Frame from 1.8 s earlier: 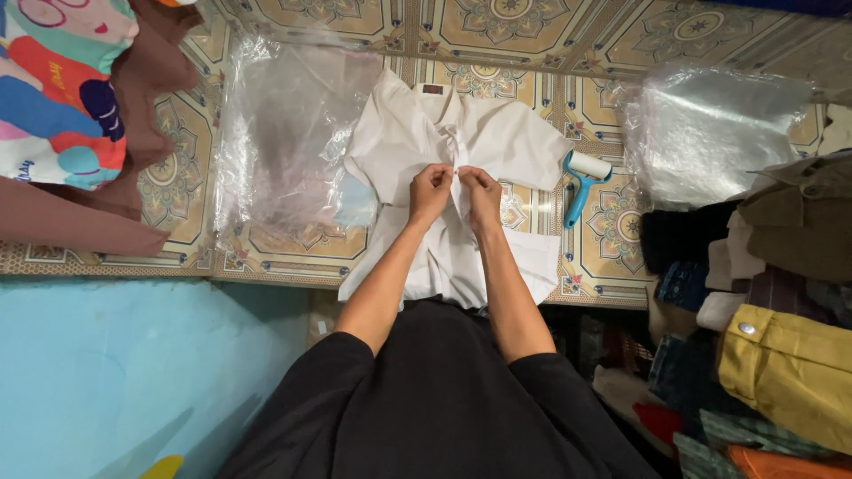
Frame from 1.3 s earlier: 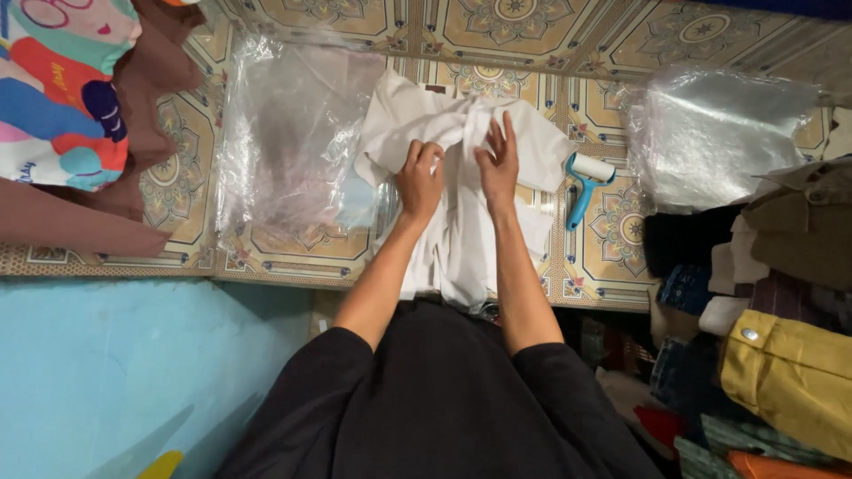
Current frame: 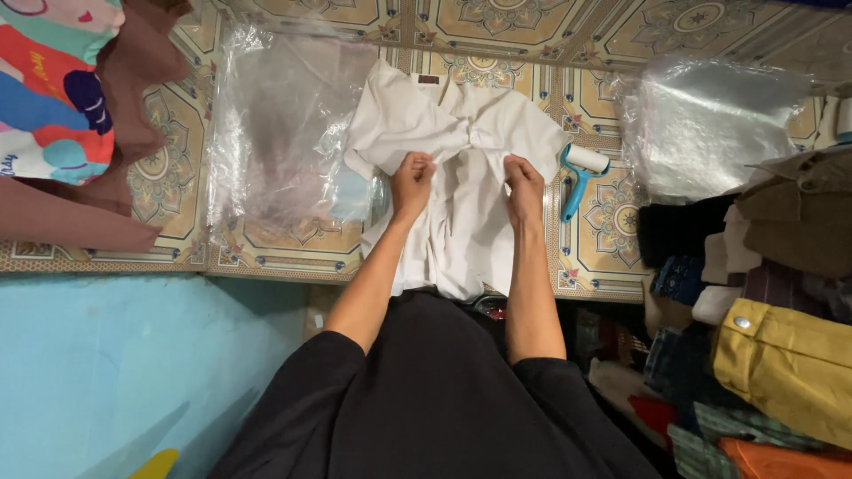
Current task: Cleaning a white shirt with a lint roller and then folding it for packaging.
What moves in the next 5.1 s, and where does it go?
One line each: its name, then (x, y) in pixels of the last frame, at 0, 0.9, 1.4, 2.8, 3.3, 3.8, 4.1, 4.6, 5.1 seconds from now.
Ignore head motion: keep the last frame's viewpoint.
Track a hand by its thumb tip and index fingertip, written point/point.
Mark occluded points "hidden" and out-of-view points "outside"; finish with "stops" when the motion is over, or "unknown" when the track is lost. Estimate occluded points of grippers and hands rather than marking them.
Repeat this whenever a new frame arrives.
white button-up shirt: (455, 176) (454, 173) (457, 173) (455, 173) (454, 171) (452, 159) (446, 149) stops
left hand: (431, 163)/(431, 158) (460, 171)/(454, 168) (463, 175)/(456, 171) (452, 173)/(451, 167) (452, 167)/(455, 165) (414, 148)/(426, 129) (422, 183)/(425, 168) (425, 165)/(425, 155) (384, 128)/(377, 126)
right hand: (507, 160)/(506, 157) (457, 178)/(462, 172) (455, 179)/(459, 173) (459, 177)/(459, 173) (471, 164)/(471, 163) (492, 130)/(511, 93) (458, 166)/(495, 123) (453, 164)/(485, 143) (436, 167)/(436, 155)

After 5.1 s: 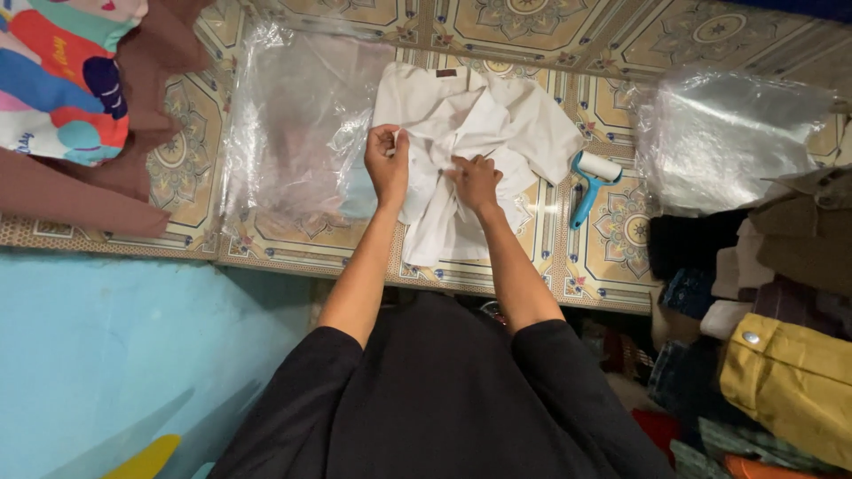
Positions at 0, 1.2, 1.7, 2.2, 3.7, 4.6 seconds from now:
left hand: (401, 132)/(395, 130) (471, 164)/(468, 166) (473, 176)/(462, 168) (462, 170)/(463, 166) (467, 165)/(467, 158) (482, 241)/(493, 235)
right hand: (450, 173)/(451, 161) (475, 166)/(477, 167) (473, 175)/(472, 172) (469, 170)/(475, 165) (472, 169)/(476, 163) (507, 170)/(501, 186)

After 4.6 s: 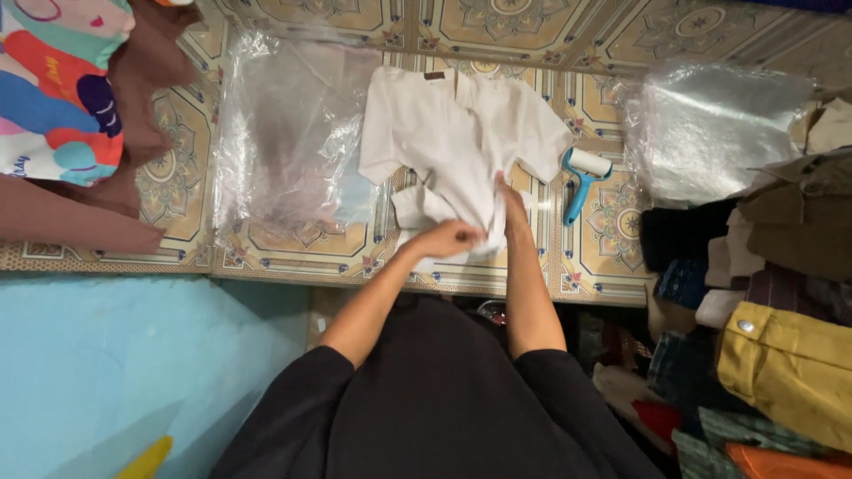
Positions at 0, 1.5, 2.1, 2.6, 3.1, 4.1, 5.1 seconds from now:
white button-up shirt: (459, 157) (497, 191) (471, 141) (472, 182) (478, 34) (423, 145) (431, 159)
left hand: (476, 244)/(487, 237) (440, 185)/(454, 156) (332, 87)/(322, 71) (383, 157)/(380, 124) (286, 23)/(313, 19) (430, 227)/(440, 225) (444, 248)/(450, 251)
right hand: (497, 171)/(492, 188) (543, 148)/(565, 155) (644, 163)/(634, 148) (582, 173)/(575, 156) (671, 86)/(672, 71) (539, 212)/(539, 199) (516, 173)/(539, 157)

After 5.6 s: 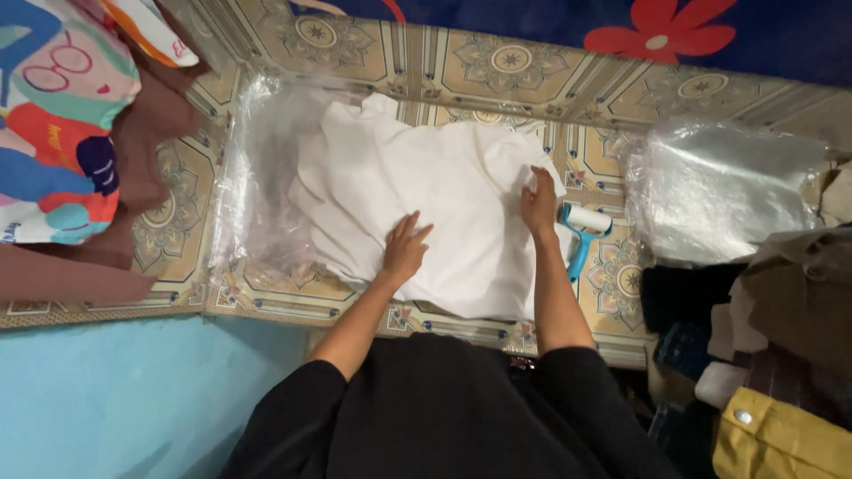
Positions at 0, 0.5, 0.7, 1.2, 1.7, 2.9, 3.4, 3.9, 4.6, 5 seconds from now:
lint roller with blue handle: (586, 233) (586, 233) (586, 233) (586, 233) (582, 214) (545, 215) (595, 217) (606, 242) (532, 280) (513, 238)
left hand: (424, 247)/(431, 226) (426, 265)/(430, 243) (428, 264)/(428, 240) (442, 263)/(440, 231) (445, 260)/(437, 222) (438, 196)/(426, 164) (453, 275)/(445, 245) (447, 282)/(441, 250) (414, 276)/(421, 268) (438, 276)/(437, 245)
right hand: (527, 191)/(534, 170) (526, 200)/(531, 194) (544, 189)/(542, 191) (556, 203)/(582, 179) (567, 242)/(579, 235) (543, 238)/(556, 232) (577, 240)/(593, 237) (582, 263)/(602, 262) (550, 294)/(552, 276) (534, 258)/(528, 239)

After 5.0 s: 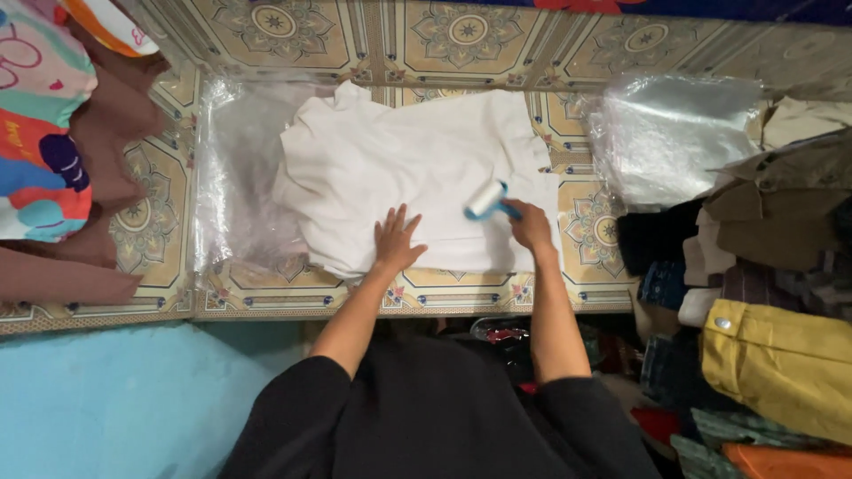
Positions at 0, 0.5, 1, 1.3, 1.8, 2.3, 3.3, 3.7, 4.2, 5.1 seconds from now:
lint roller with blue handle: (493, 204) (437, 202) (517, 229) (407, 205) (446, 208) (437, 199) (339, 191) (444, 199) (368, 199) (448, 230)
left hand: (425, 247)/(420, 218) (426, 252)/(420, 254) (400, 254)/(390, 226) (392, 246)/(374, 220) (383, 250)/(373, 223) (362, 230)/(342, 206) (309, 201)/(284, 186) (294, 179)/(271, 163) (313, 212)/(290, 189) (298, 225)/(288, 192)
right hand: (515, 218)/(507, 201) (468, 215)/(451, 200) (541, 230)/(520, 224) (437, 234)/(419, 209) (469, 222)/(451, 204) (461, 228)/(450, 200) (379, 203)/(363, 184) (476, 201)/(457, 188) (405, 213)/(388, 194) (488, 238)/(468, 222)

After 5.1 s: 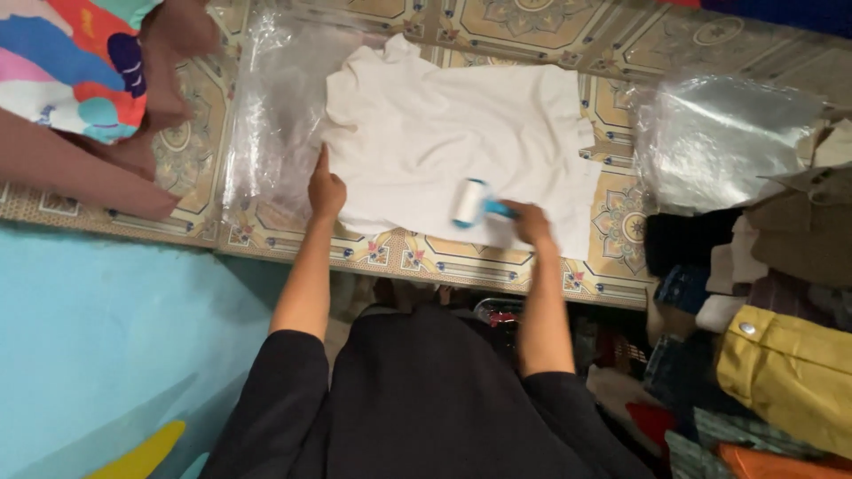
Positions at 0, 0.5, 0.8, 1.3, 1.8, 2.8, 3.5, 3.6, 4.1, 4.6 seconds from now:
lint roller with blue handle: (479, 205) (536, 178) (535, 189) (516, 211) (516, 211) (516, 211) (544, 156) (545, 172) (567, 149) (553, 204)
left hand: (333, 178)/(327, 142) (466, 235)/(474, 217) (472, 239)/(473, 235) (467, 233)/(470, 226) (457, 201)/(459, 176) (460, 203)/(460, 178) (465, 215)/(455, 181) (464, 221)/(454, 187) (491, 209)/(495, 176) (486, 226)/(493, 188)
right hand: (519, 219)/(500, 200) (520, 205)/(528, 202) (529, 213)/(537, 207) (540, 214)/(544, 204) (561, 172)/(561, 153) (574, 172)/(599, 155) (547, 175)/(560, 158) (547, 188)/(559, 174) (563, 176)/(578, 154) (559, 225)/(564, 200)

